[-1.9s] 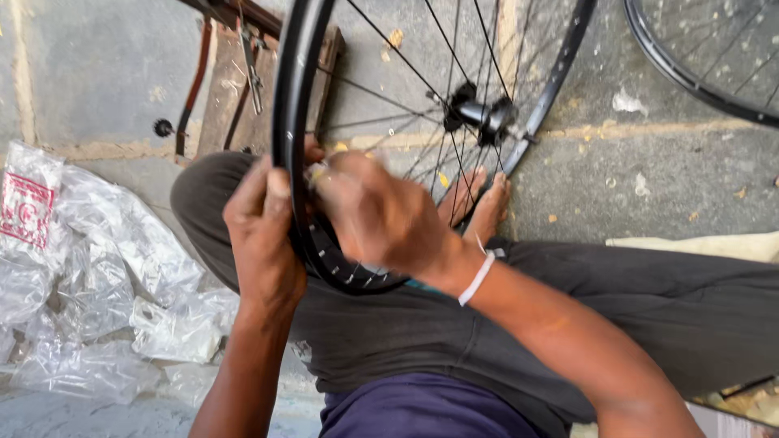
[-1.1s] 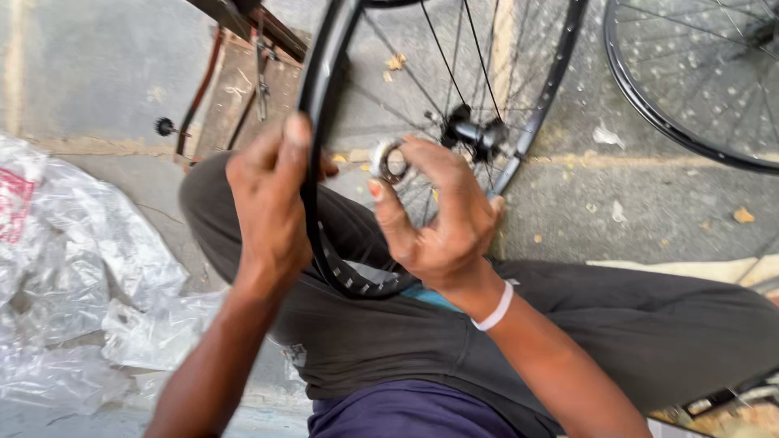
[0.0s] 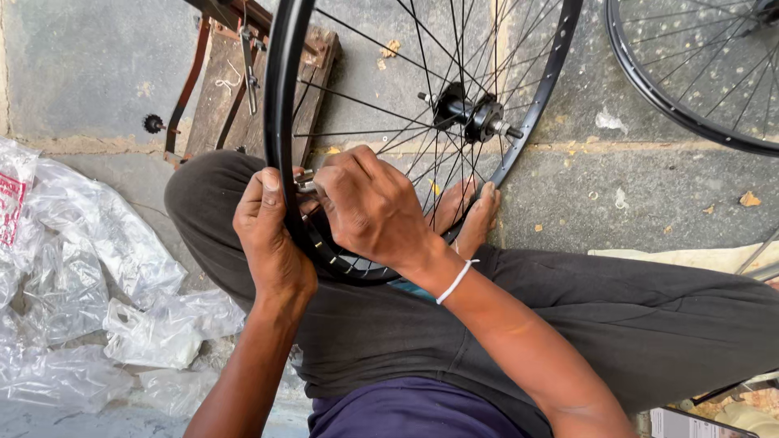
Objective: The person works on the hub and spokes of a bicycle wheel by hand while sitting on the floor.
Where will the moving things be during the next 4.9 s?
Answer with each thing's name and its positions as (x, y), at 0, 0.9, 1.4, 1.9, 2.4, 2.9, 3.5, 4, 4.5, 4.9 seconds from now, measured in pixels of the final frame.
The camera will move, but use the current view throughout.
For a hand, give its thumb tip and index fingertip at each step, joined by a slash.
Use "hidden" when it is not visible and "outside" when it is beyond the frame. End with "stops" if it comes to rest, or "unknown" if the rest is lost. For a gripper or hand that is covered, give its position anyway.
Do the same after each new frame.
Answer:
black spoked bicycle wheel: (463, 112) (474, 118) (473, 114) (474, 119) (472, 126) (478, 121) (475, 116) (489, 115) (477, 115) (476, 118)
round metal spoke wrench: (306, 184) (334, 191) (335, 186) (335, 188) (333, 196) (345, 198) (353, 182) (340, 188) (325, 178) (325, 182)
left hand: (270, 176)/(292, 177) (295, 185)/(309, 175) (291, 179)/(307, 180) (296, 183)/(311, 177) (299, 187)/(322, 178) (309, 186)/(334, 176) (291, 181)/(305, 190) (295, 177)/(310, 173) (283, 174)/(296, 181) (282, 177)/(295, 169)
right hand: (323, 179)/(327, 178) (342, 226)/(335, 191) (341, 188)/(338, 163) (340, 188)/(344, 165) (344, 211)/(348, 197) (351, 190)/(345, 173) (344, 210)/(348, 171) (338, 199)/(339, 159) (343, 202)/(340, 172) (333, 208)/(337, 180)

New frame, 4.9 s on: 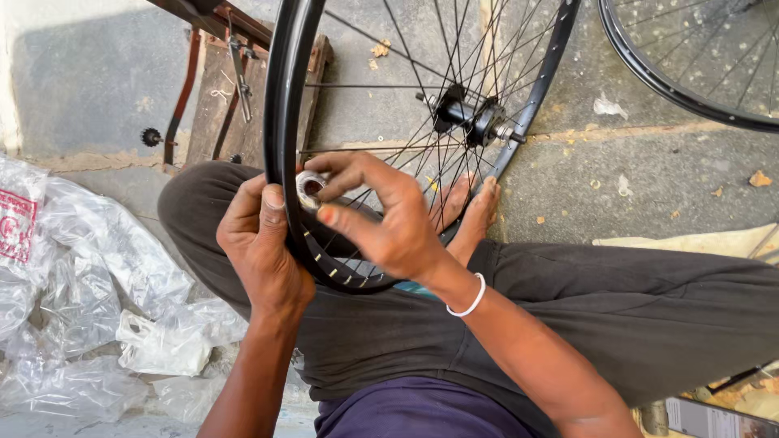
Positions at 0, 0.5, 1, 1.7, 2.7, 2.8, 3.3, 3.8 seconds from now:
black spoked bicycle wheel: (463, 114) (466, 109) (466, 110) (476, 101) (471, 115) (472, 123) (472, 121) (473, 115)
round metal spoke wrench: (312, 191) (316, 182) (319, 185) (331, 179) (340, 207) (343, 210) (343, 208) (328, 199)
left hand: (269, 189)/(283, 179) (278, 187)/(293, 176) (280, 190)/(294, 173) (289, 180)/(311, 170) (305, 209)/(314, 209) (308, 209)/(317, 211) (305, 208)/(317, 206) (293, 196)/(311, 194)
right hand: (323, 217)/(323, 188) (318, 204)/(329, 180) (322, 189)/(330, 168) (334, 183)/(333, 160) (338, 240)/(336, 178) (336, 238)/(336, 179) (348, 222)/(347, 181) (340, 219)/(341, 193)

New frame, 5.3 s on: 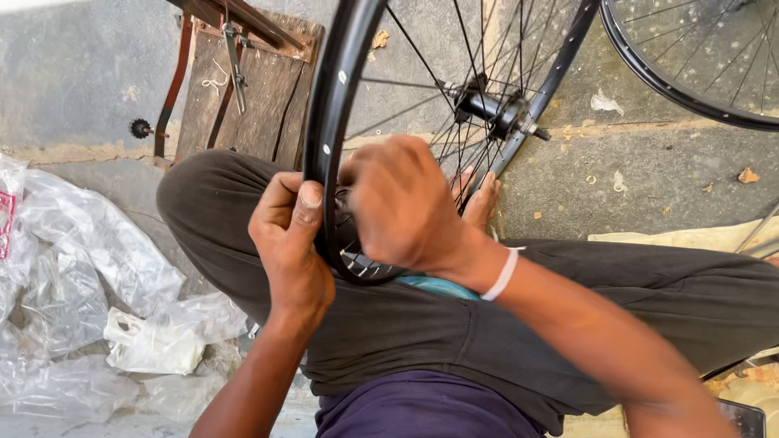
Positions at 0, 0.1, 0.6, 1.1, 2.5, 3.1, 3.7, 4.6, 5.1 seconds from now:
round metal spoke wrench: (343, 200) (346, 195) (338, 196) (335, 193) (329, 166) (314, 155) (322, 167) (329, 160) (325, 160)
left hand: (311, 186)/(319, 197) (312, 188)/(323, 195) (307, 193)/(320, 197) (303, 189)/(314, 191) (285, 163)/(297, 164) (279, 160)/(293, 154) (293, 165)/(304, 172) (291, 168)/(314, 174) (289, 166)/(308, 172)
right hand: (352, 201)/(352, 186) (359, 207)/(352, 189) (345, 197)/(349, 179) (350, 203)/(348, 186) (349, 185)/(341, 165) (331, 175)/(339, 154) (346, 168)/(346, 144) (354, 182)/(340, 141) (331, 186)/(332, 142)

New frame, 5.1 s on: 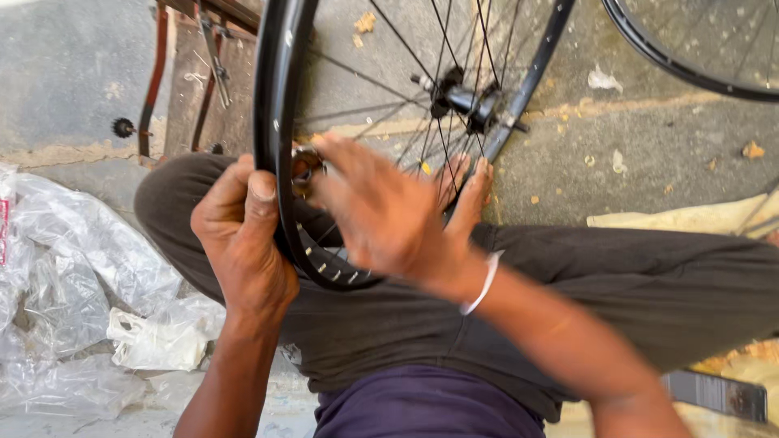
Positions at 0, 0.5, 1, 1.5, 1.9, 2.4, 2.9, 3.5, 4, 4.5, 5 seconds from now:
black spoked bicycle wheel: (461, 100) (469, 102) (471, 96) (471, 111) (449, 108) (469, 103) (464, 103) (468, 98) (468, 95) (466, 99) (462, 123)
round metal spoke wrench: (306, 172) (314, 173) (322, 165) (316, 173) (360, 168) (332, 185) (317, 184) (322, 182) stops
left hand: (268, 180)/(290, 182) (272, 179)/(288, 177) (275, 169)/(285, 164) (269, 162)/(287, 190) (273, 182)/(308, 209) (288, 179)/(297, 172) (272, 176)/(288, 179) (283, 181)/(304, 156) (285, 175)/(312, 164) (283, 172)/(308, 164) (253, 153)/(297, 178)
right hand: (314, 197)/(310, 153) (320, 205)/(328, 171) (332, 205)/(302, 145) (306, 203)/(318, 171) (361, 184)/(384, 141) (337, 194)/(345, 163) (324, 209)/(310, 154) (334, 185)/(335, 160) (329, 182)/(336, 159) (325, 191)/(337, 173) (334, 189)/(337, 162)

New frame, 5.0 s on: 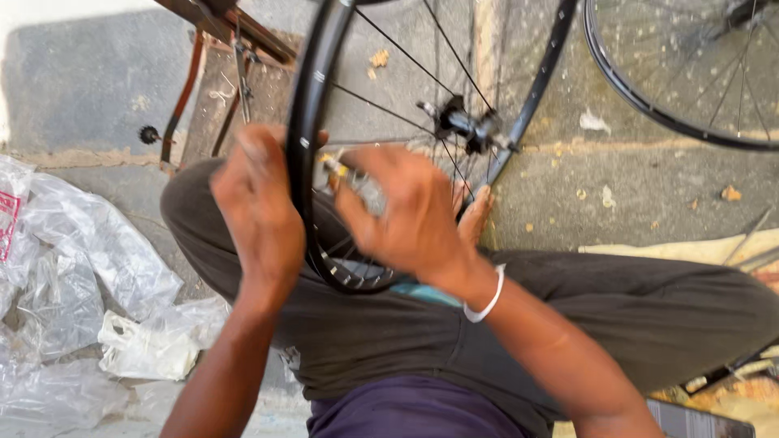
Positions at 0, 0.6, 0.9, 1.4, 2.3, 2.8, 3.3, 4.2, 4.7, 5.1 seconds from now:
black spoked bicycle wheel: (463, 124) (480, 103) (478, 99) (468, 91) (464, 89) (468, 103) (471, 103) (463, 104) (467, 105) (471, 101)
round metal spoke wrench: (333, 168) (334, 179) (331, 169) (319, 159) (316, 163) (331, 168) (331, 165) (386, 146) (329, 171) (334, 169)
left hand: (268, 139)/(306, 168) (295, 174)/(304, 172) (291, 170)/(300, 157) (285, 164)/(304, 158) (278, 157)/(297, 162) (292, 171)/(312, 172) (298, 176)/(319, 178) (284, 126)/(313, 157) (290, 165)/(302, 161) (296, 172)/(313, 151)
right hand: (340, 181)/(345, 154) (344, 210)/(330, 151) (335, 188)/(350, 176) (323, 192)/(331, 170) (323, 175)/(334, 151) (339, 189)/(340, 164) (337, 194)/(337, 166) (378, 160)/(398, 127) (338, 195)/(345, 169) (337, 179)/(347, 158)

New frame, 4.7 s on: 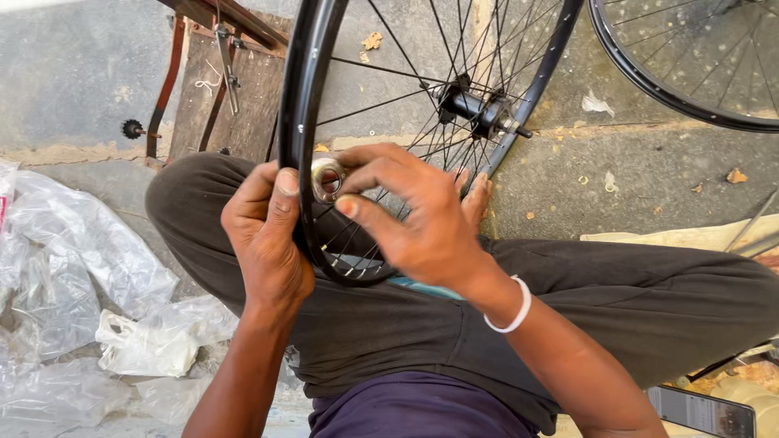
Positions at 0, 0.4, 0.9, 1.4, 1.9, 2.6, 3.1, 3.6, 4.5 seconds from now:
black spoked bicycle wheel: (466, 107) (471, 103) (479, 103) (478, 100) (479, 100) (477, 85) (485, 93) (485, 106) (474, 114)
round metal spoke wrench: (326, 180) (331, 177) (337, 172) (337, 165) (340, 166) (335, 153) (341, 158) (369, 161) (322, 164)
left hand: (286, 173)/(298, 168) (292, 182)/(309, 159) (298, 174)/(319, 160) (297, 159)/(324, 159) (298, 159)/(315, 164) (293, 155)/(309, 162) (300, 159)/(314, 155) (278, 159)/(311, 161) (286, 153)/(299, 149)
right hand: (336, 204)/(343, 177) (335, 186)/(344, 166) (336, 185)/(346, 157) (333, 210)/(347, 172) (338, 187)/(348, 161) (338, 191)/(339, 139) (346, 190)/(345, 142) (370, 162)/(379, 140) (336, 190)/(326, 150)

